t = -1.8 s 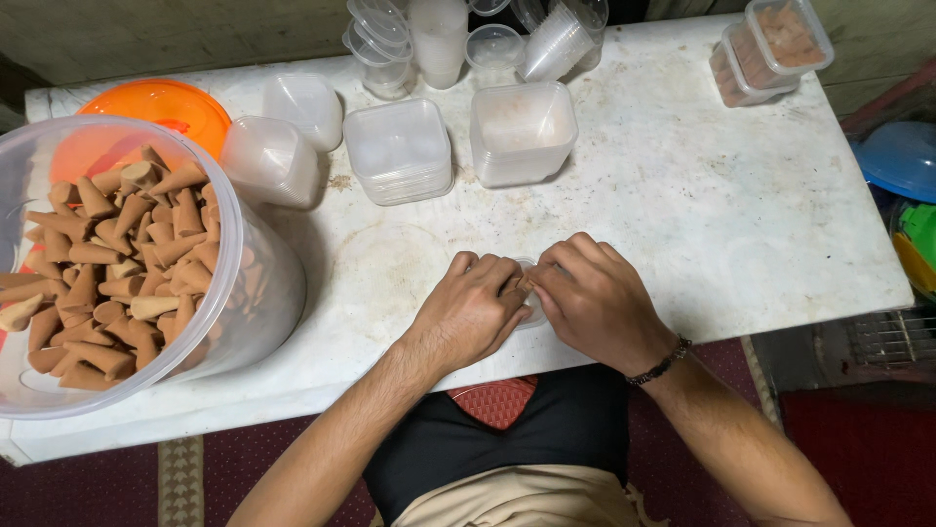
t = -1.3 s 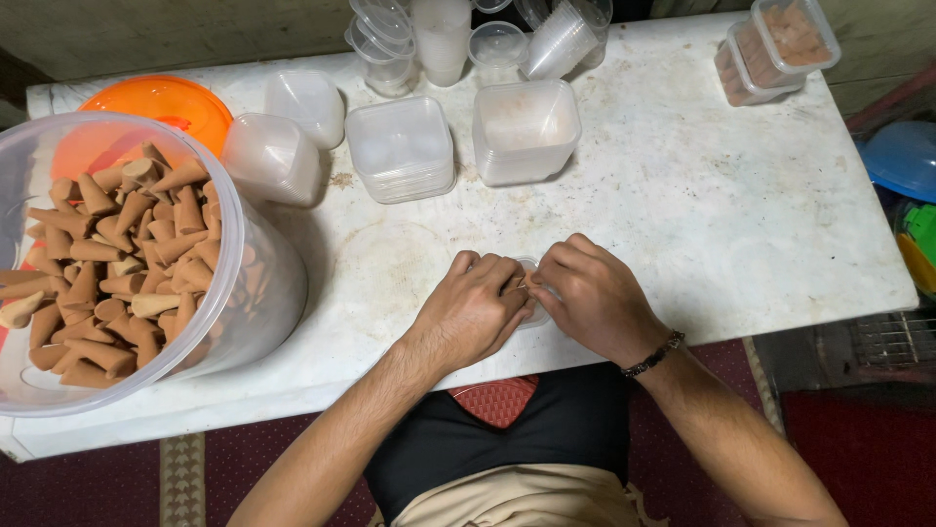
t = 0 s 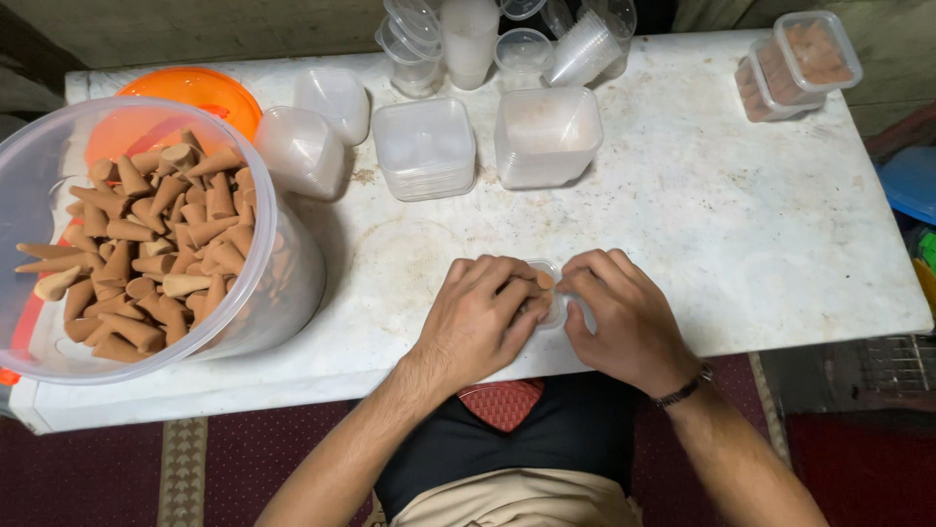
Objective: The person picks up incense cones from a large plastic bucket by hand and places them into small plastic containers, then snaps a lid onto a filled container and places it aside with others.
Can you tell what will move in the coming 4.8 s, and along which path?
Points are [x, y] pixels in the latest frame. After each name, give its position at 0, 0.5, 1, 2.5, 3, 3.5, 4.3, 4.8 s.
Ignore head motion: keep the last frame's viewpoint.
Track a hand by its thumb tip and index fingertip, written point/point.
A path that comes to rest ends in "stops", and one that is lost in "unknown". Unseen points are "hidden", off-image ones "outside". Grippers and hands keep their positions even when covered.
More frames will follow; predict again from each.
brown incense cone: hidden hidden hidden hidden [458, 261] [552, 288] [549, 298] [542, 304]
left hand: [539, 314]/[531, 300] [505, 315]/[495, 310] [480, 322]/[464, 309] [80, 225]/[75, 205] [395, 287]/[403, 275] [526, 295]/[528, 285] [541, 333]/[532, 322] [541, 335]/[536, 322]

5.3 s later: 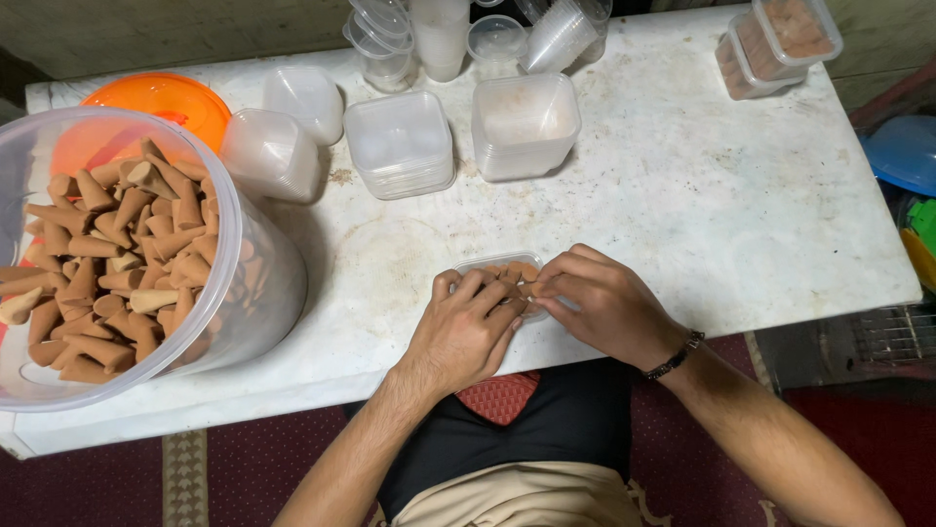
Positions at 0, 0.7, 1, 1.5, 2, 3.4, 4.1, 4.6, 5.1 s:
left hand: [520, 316]/[519, 311] [536, 320]/[529, 299] [534, 318]/[526, 299] [534, 317]/[524, 296] [531, 320]/[519, 293] [432, 327]/[420, 280] outside outside/[13, 246] [110, 272]/[125, 260]
right hand: [543, 299]/[544, 298] [556, 291]/[558, 291] [549, 296]/[551, 295] [541, 299]/[539, 299] [562, 299]/[549, 299] [499, 277]/[464, 288] [137, 216]/[131, 215] [167, 241]/[170, 227] [266, 234]/[257, 229]

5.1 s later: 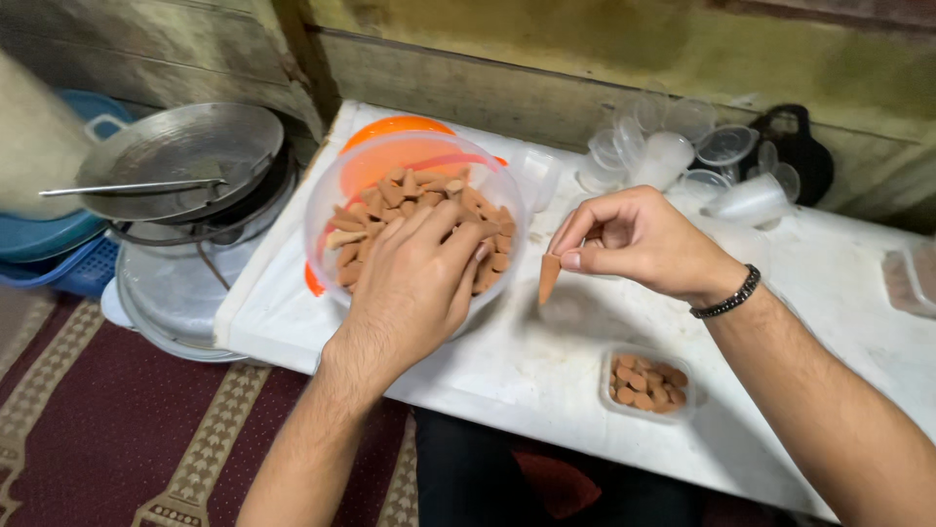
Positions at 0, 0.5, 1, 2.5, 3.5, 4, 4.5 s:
brown incense cone: [548, 277] [709, 390] [694, 399] [681, 399] [664, 397] hidden hidden
left hand: [477, 246]/[482, 242] [673, 367]/[673, 360] [668, 397]/[659, 396] [668, 408]/[655, 403] [668, 407]/[650, 406] [660, 384]/[646, 385] [642, 384]/[636, 380]
right hand: [561, 262]/[556, 256] [726, 406]/[723, 396] [704, 418]/[700, 418] [690, 422]/[690, 421] [673, 396]/[676, 404] [691, 406]/[682, 413] [724, 395]/[701, 393]

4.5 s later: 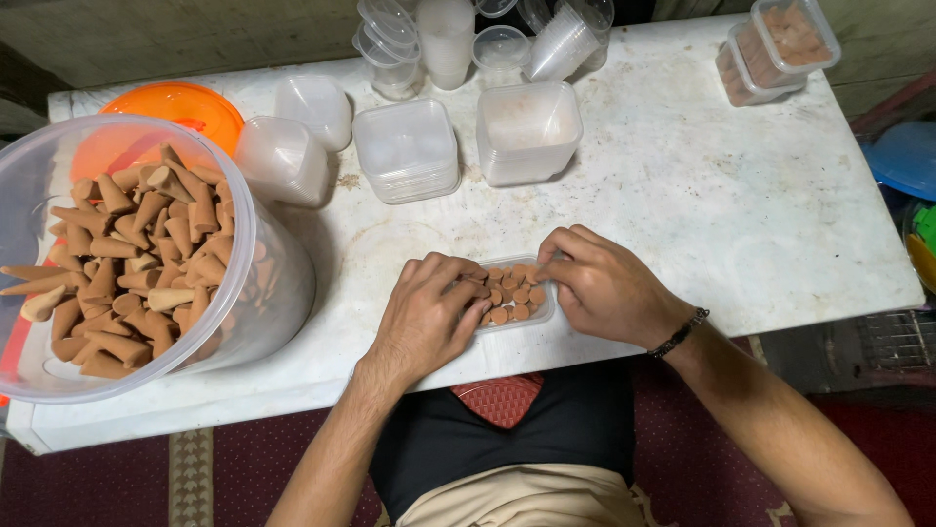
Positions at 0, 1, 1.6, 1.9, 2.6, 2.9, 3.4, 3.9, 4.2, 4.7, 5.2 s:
left hand: [485, 302]/[481, 300] [485, 300]/[496, 297] [492, 299]/[497, 293] [495, 299]/[494, 292] [498, 301]/[495, 293] [496, 301]/[493, 294] [496, 300]/[493, 292] [497, 301]/[494, 293] [495, 298]/[495, 288] [430, 244]/[448, 265] [425, 195]/[330, 130]
right hand: [567, 279]/[547, 284] [549, 295]/[530, 296] [542, 285]/[525, 290] [538, 293]/[530, 298] [513, 291]/[530, 294] [511, 300]/[530, 294] [521, 292]/[532, 301] [521, 286]/[531, 296] [547, 252]/[551, 259] [499, 263]/[511, 269] [424, 175]/[424, 170]

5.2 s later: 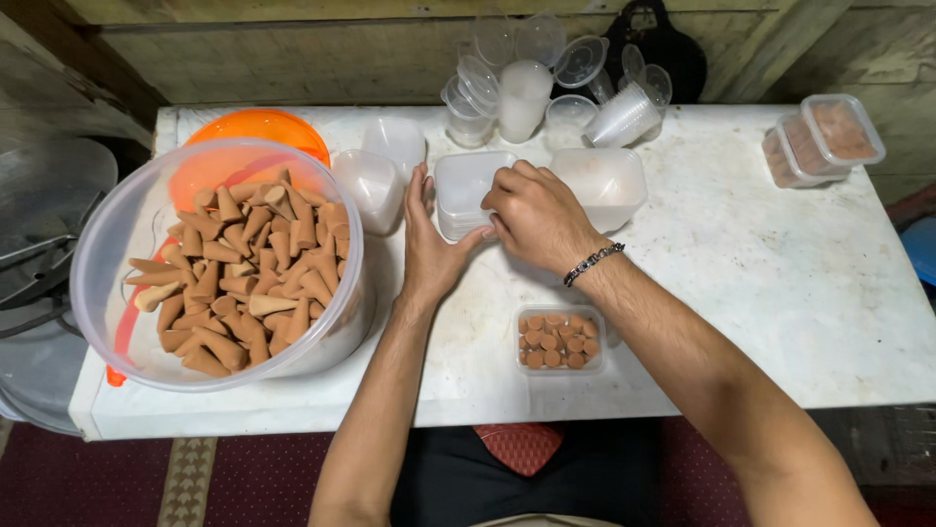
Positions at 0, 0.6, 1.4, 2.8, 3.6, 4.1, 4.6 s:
clear rectangular plastic lid: [474, 184] [478, 186] [476, 186] [567, 337] [560, 339] stops
left hand: [491, 235]/[416, 168] [490, 228]/[430, 153] [490, 225]/[426, 154] [520, 317]/[520, 301] [516, 338]/[512, 307] [528, 303]/[528, 307] [518, 318]/[525, 319]
right hand: [495, 217]/[496, 212] [497, 217]/[497, 220] [500, 195]/[497, 195] [583, 371]/[573, 378] [535, 310]/[526, 316] [559, 294]/[545, 289] [538, 302]/[529, 299]

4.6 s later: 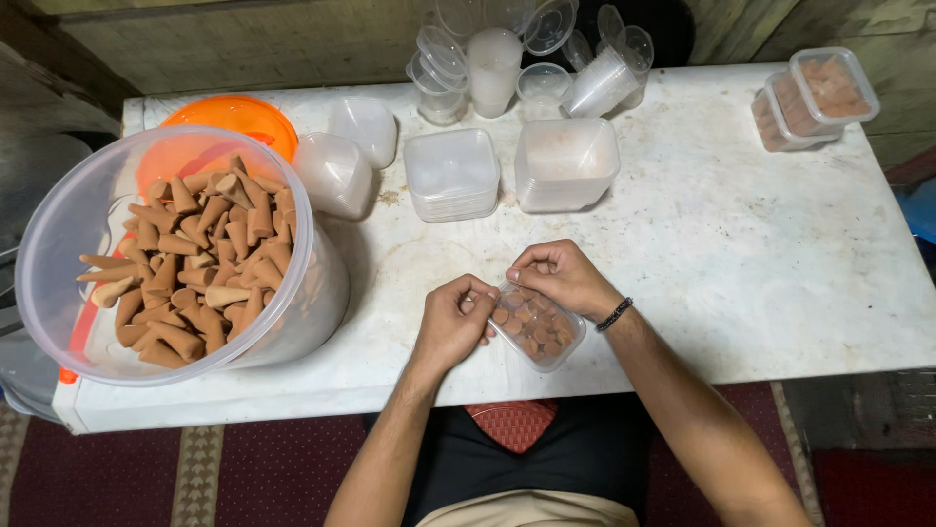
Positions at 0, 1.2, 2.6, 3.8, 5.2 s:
small clear rectangular container of cones: [534, 325] [531, 318] [517, 323] [512, 321] [510, 326]
clear rectangular plastic lid: [534, 322] [532, 315] [518, 319] [513, 318] [511, 322]
left hand: [492, 298]/[499, 299] [502, 276]/[510, 275] [499, 285]/[499, 291] [501, 287]/[509, 287] [505, 273]/[506, 279]
right hand: [511, 281]/[502, 279] [524, 276]/[514, 278] [525, 282]/[520, 289] [523, 274]/[515, 279] [522, 277]/[511, 280]

